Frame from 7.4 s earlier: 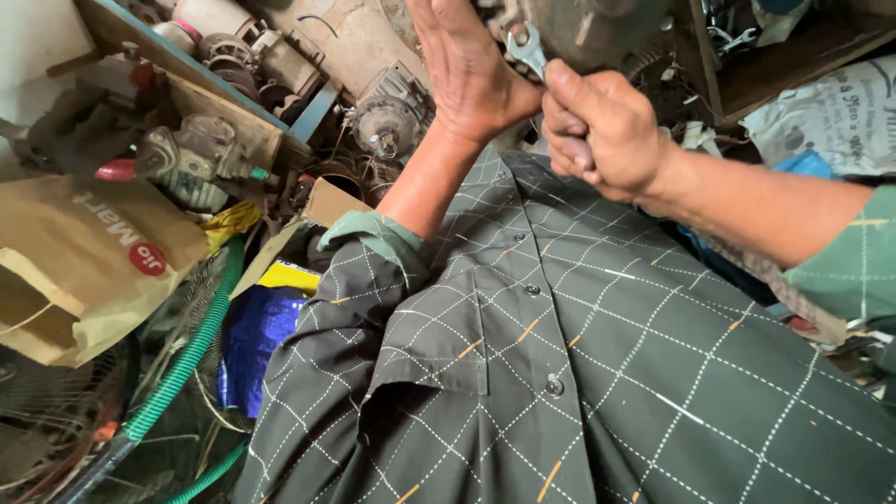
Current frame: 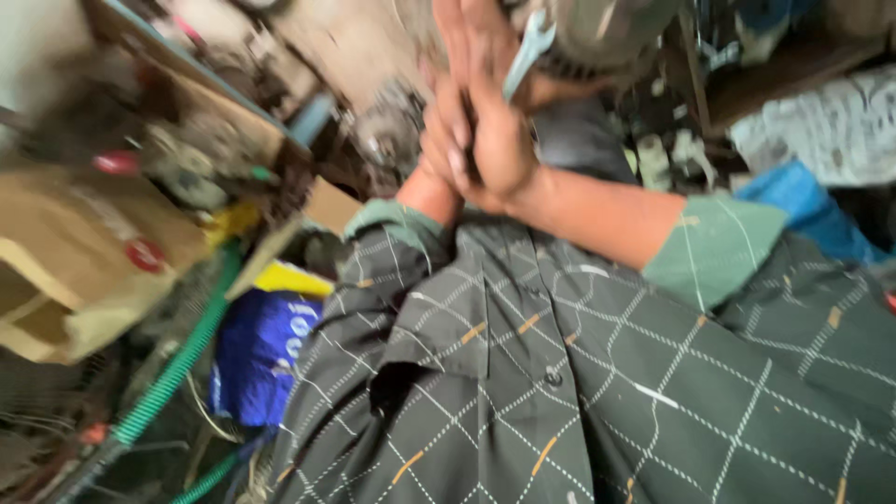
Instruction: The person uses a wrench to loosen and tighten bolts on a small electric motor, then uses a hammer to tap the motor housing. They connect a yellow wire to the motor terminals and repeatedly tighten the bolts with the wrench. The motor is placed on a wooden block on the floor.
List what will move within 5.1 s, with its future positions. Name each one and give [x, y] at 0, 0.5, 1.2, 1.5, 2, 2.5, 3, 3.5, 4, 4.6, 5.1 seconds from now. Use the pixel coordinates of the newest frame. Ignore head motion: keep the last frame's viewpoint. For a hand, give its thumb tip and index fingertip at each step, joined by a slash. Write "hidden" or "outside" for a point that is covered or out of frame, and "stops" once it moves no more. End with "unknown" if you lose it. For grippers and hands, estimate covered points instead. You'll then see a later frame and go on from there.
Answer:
silver open-end wrench: [522, 63] outside outside outside stops
right hand: [485, 60]/[473, 144] outside outside outside [578, 14]/outside [550, 9]/outside outside outside outside outside outside

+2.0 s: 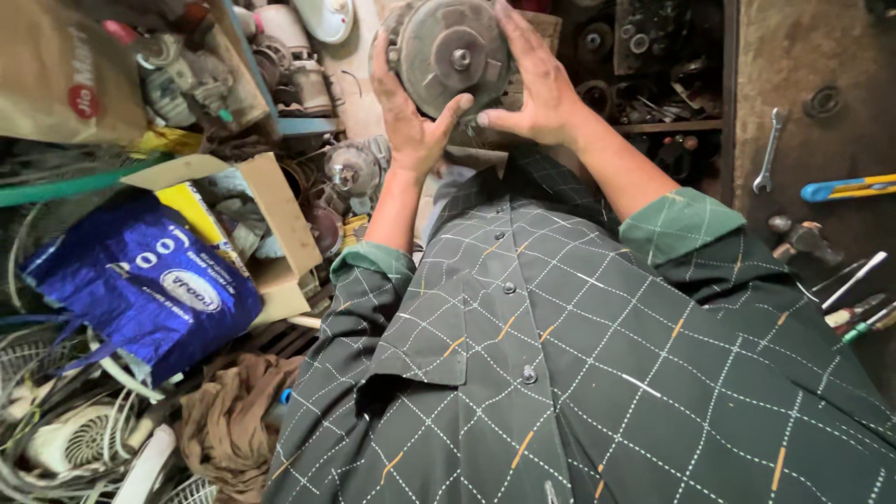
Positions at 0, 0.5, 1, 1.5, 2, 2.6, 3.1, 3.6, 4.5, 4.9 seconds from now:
ribbed electric motor: [451, 59] [444, 60] [461, 68] [469, 74] [490, 89] [534, 125] [555, 133] [493, 108] [499, 97] [499, 97]
left hand: [474, 97]/[381, 32] outside [378, 30]/[418, 42] [427, 18]/[443, 39] [436, 65]/[428, 54] [414, 87]/[451, 99] [448, 100]/[475, 107] [379, 84]/[403, 89] [392, 148]/[392, 71] [399, 115]/[405, 104]
right hand: [484, 122]/[501, 7] [464, 107]/outside [507, 80]/[578, 18] [506, 82]/[578, 30] [527, 112]/[589, 58] [634, 140]/[644, 107] [670, 147]/[651, 122] [594, 123]/[580, 104] [629, 159]/[622, 147] [596, 222]/[600, 228]

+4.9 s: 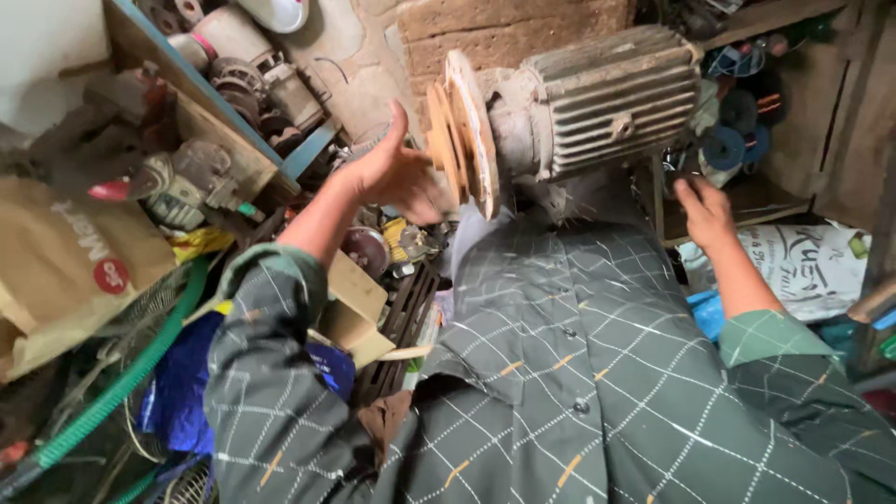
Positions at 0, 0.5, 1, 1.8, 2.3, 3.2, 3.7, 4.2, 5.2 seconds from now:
ribbed electric motor: [577, 112] [577, 112] [543, 114] [473, 135] [500, 138] [524, 129] [543, 119] [573, 103] [572, 111]
wooden-handled ball-peen hammer: [874, 301] [874, 301] [800, 226] [717, 141] [677, 98] [707, 136] [724, 183] [716, 227] [713, 245]
left hand: [434, 149]/[420, 106] [442, 203]/[434, 111] [383, 168]/[370, 96] [307, 177]/[317, 133] [361, 215]/[350, 145] [425, 208]/[416, 131] [375, 121]/[368, 91] [455, 165]/[425, 94] [448, 126]/[439, 77]
right hand: [676, 178]/[677, 178] [828, 247]/[842, 245] unknown

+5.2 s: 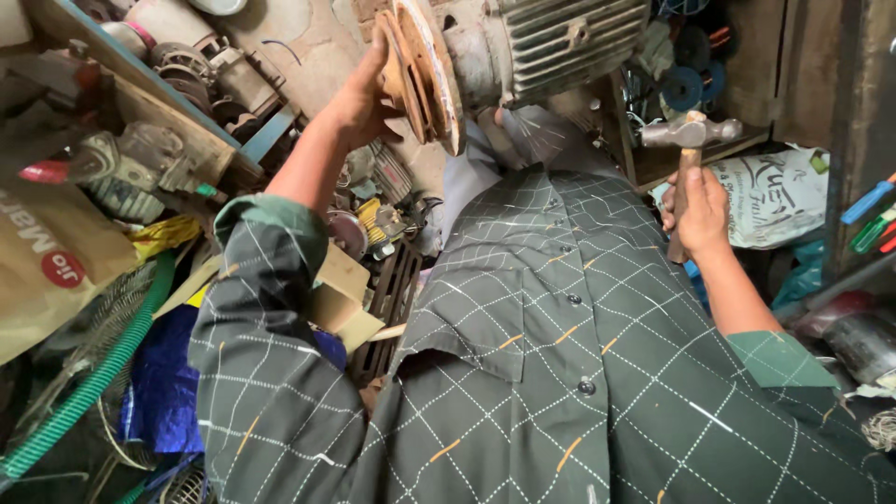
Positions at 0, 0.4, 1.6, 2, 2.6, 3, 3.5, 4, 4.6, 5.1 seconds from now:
ribbed electric motor: [532, 42] [532, 36] [532, 36] [532, 36] [532, 36] [532, 36] [532, 36] [532, 36] [518, 32] [511, 53]
wooden-handled ball-peen hammer: [687, 168] [696, 164] hidden outside outside outside outside stops
left hand: [405, 72]/[391, 29] [426, 126]/[363, 21] [489, 82]/[501, 81] [469, 102]/[479, 115] [472, 153]/[461, 146] [384, 133]/[385, 145] [307, 96]/[340, 82] [285, 98]/[335, 78] [386, 144]/[329, 44] [357, 69]/[364, 24]
right hand: [696, 168]/[675, 181] [701, 167]/[681, 178] [882, 85]/[888, 89] [867, 101]/outside [865, 63]/[894, 70] [848, 16]/[870, 4] [665, 88]/[676, 70] [644, 5]/[641, 6] [631, 5]/[632, 2] outside

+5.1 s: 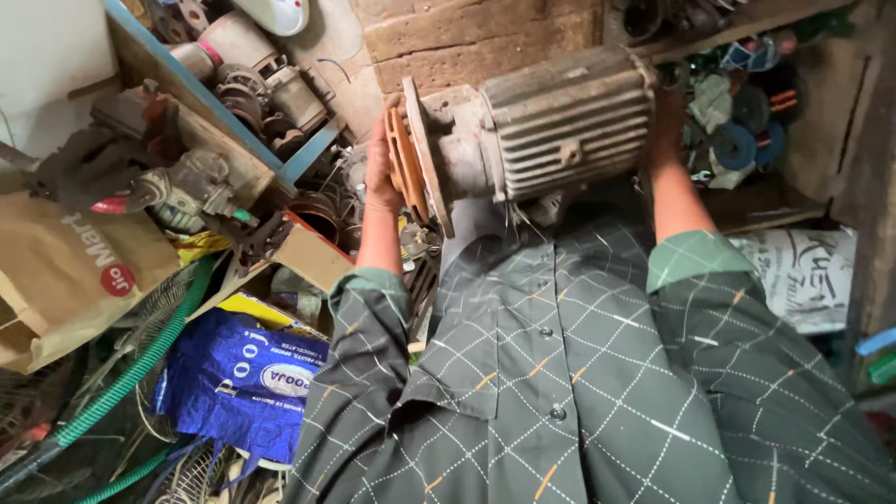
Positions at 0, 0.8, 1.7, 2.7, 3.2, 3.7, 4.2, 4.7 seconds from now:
ribbed electric motor: [532, 133] [531, 154] [499, 132] [494, 139] [489, 160] [475, 198] [488, 186] [488, 186]
left hand: [379, 144]/[396, 93] [386, 162]/[398, 139] [366, 129]/[389, 119] [421, 157]/[360, 120] [418, 108]/[396, 98] [432, 154]/[401, 135] [500, 148]/[495, 138] [435, 152]/[433, 150]
right hand: [660, 55]/[646, 63] [642, 79]/[643, 90] [598, 60]/[601, 71] [568, 131]/[592, 62] unknown

